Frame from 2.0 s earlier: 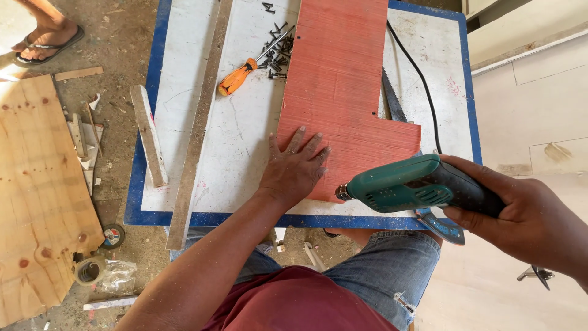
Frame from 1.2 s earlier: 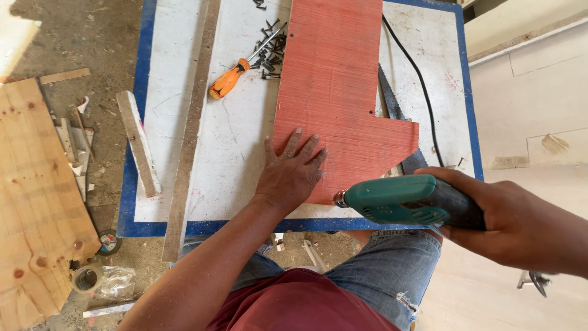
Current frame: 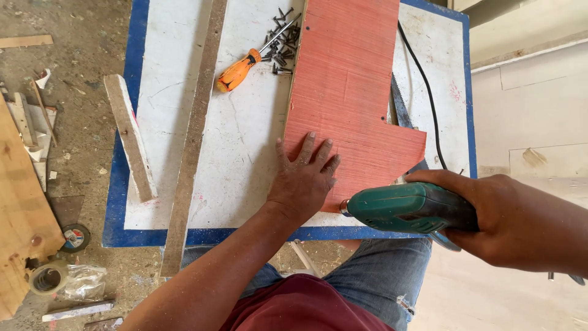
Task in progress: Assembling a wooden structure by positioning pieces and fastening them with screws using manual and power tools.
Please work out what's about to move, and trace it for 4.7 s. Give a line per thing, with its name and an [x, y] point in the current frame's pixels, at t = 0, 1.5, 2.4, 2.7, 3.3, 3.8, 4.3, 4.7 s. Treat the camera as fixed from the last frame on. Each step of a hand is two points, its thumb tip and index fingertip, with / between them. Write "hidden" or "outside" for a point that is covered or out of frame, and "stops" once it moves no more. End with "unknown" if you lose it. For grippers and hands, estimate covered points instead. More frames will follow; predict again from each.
teal electric drill: [404, 208] [448, 111] [444, 113] stops
small black screw: hidden hidden hidden hidden [294, 63] [354, 204] [348, 208] [344, 209]
right hand: [446, 234]/[406, 185] [474, 148]/[456, 123] [335, 68]/[332, 63] [293, 74]/[283, 74] [294, 63]/[294, 56] [355, 200]/[352, 195] [347, 204]/[341, 197] [344, 207]/[347, 208]

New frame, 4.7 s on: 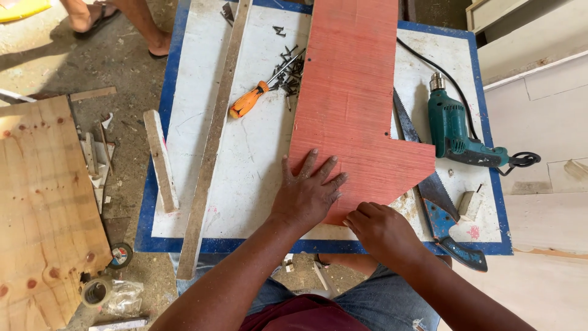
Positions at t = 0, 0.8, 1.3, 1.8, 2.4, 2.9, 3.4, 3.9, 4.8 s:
orange-handled screwdriver: [258, 91] [258, 91] [253, 120] [410, 207] [410, 218] [401, 218] [408, 212] [395, 224] [416, 241]
left hand: [339, 191]/[345, 178] [338, 194]/[343, 177] [326, 185]/[319, 188] [339, 194]/[345, 174] stops
right hand: [347, 221]/[351, 222] [337, 186]/[348, 189] [250, 117]/[239, 113] [410, 209]/[436, 188] [408, 221]/[442, 200] [401, 225]/[418, 211] [420, 218]/[407, 177] [422, 238]/[383, 206] [447, 287]/[444, 281]

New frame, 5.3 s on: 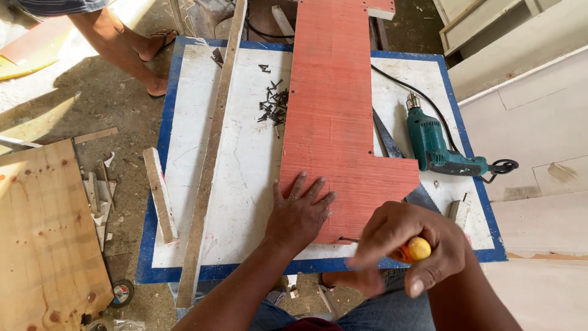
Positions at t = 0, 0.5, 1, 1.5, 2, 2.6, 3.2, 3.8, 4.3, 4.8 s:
orange-handled screwdriver: [397, 251] [374, 213] [373, 218] [376, 220] [375, 226] [388, 245] [382, 218] [381, 236] [376, 218] [398, 251]
right hand: [418, 295]/[352, 269] [374, 188]/[366, 191] [383, 183]/[360, 184] [393, 184]/[373, 204] [392, 188]/[378, 221] [388, 281]/[351, 270] [370, 216]/[384, 236] [416, 225]/[412, 249] [397, 173]/[379, 145] [390, 277]/[358, 284]

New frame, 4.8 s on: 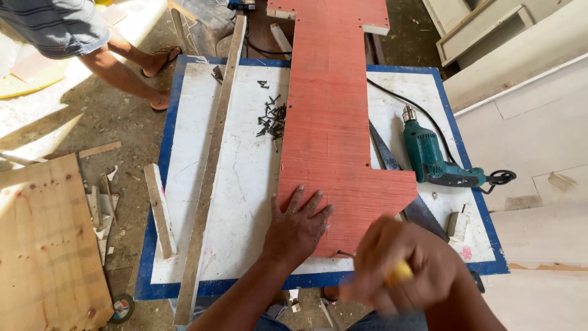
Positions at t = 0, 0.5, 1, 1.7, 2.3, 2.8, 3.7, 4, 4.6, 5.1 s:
orange-handled screwdriver: [388, 268] [387, 276] [384, 252] [375, 251] [369, 250] [384, 229] [373, 244] [387, 223] [384, 254] [376, 229]
right hand: [380, 294]/[349, 302] [392, 320]/[349, 322] [384, 271]/[343, 283] [423, 247]/[360, 268] [407, 231]/[400, 267] [420, 182]/[395, 171] [396, 214]/[347, 231] [417, 181]/[387, 163] [374, 269]/[367, 284] [404, 178]/[384, 211]

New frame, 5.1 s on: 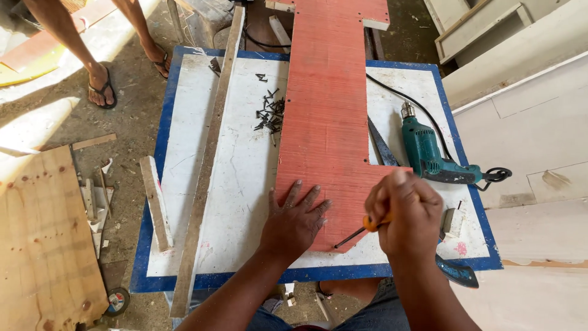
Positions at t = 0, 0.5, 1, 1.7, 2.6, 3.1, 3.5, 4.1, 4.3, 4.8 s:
orange-handled screwdriver: [373, 222] [375, 231] [368, 258] [374, 228] [375, 257] [380, 298] [361, 261] [385, 248] [392, 247] [374, 242]
left hand: [325, 219]/[328, 205] [324, 219]/[328, 199] [323, 219]/[328, 198] [324, 219]/[328, 200] [322, 219]/[328, 199] [323, 220]/[327, 200] [314, 180]/[306, 164] [270, 166]/[275, 157] [245, 159]/[238, 134] [327, 248]/[353, 243]
right hand: [402, 171]/[381, 204] [362, 222]/[367, 248] [352, 304]/[319, 253] [384, 196]/[374, 224] [375, 270]/[367, 284] outside/[329, 328] [328, 274]/[315, 261] [361, 256]/[346, 249] [372, 253]/[357, 246] [411, 206]/[388, 232]

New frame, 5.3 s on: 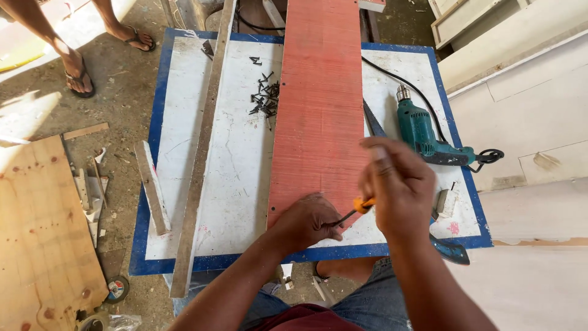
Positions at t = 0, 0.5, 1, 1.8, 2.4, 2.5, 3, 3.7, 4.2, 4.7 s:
orange-handled screwdriver: [364, 205] [357, 223] [339, 243] [340, 232] [357, 203] [365, 194] [343, 205] [357, 202] [351, 216] [346, 257]
left hand: [343, 232]/[332, 233] [340, 235]/[338, 235] [326, 221]/[323, 222] [336, 228]/[335, 231] [336, 233]/[328, 234] [339, 232]/[332, 229] [342, 232]/[319, 237] [341, 232]/[318, 229] [320, 224]/[319, 232] [330, 241]/[319, 241]
right hand: [380, 153]/[360, 150] [371, 186]/[359, 176] [338, 267]/[338, 274] [321, 232]/[333, 250] [358, 178]/[347, 213] [370, 143]/[366, 128] [332, 177]/[318, 184] [359, 164]/[346, 144] [320, 233]/[329, 181] [321, 279]/[340, 276]

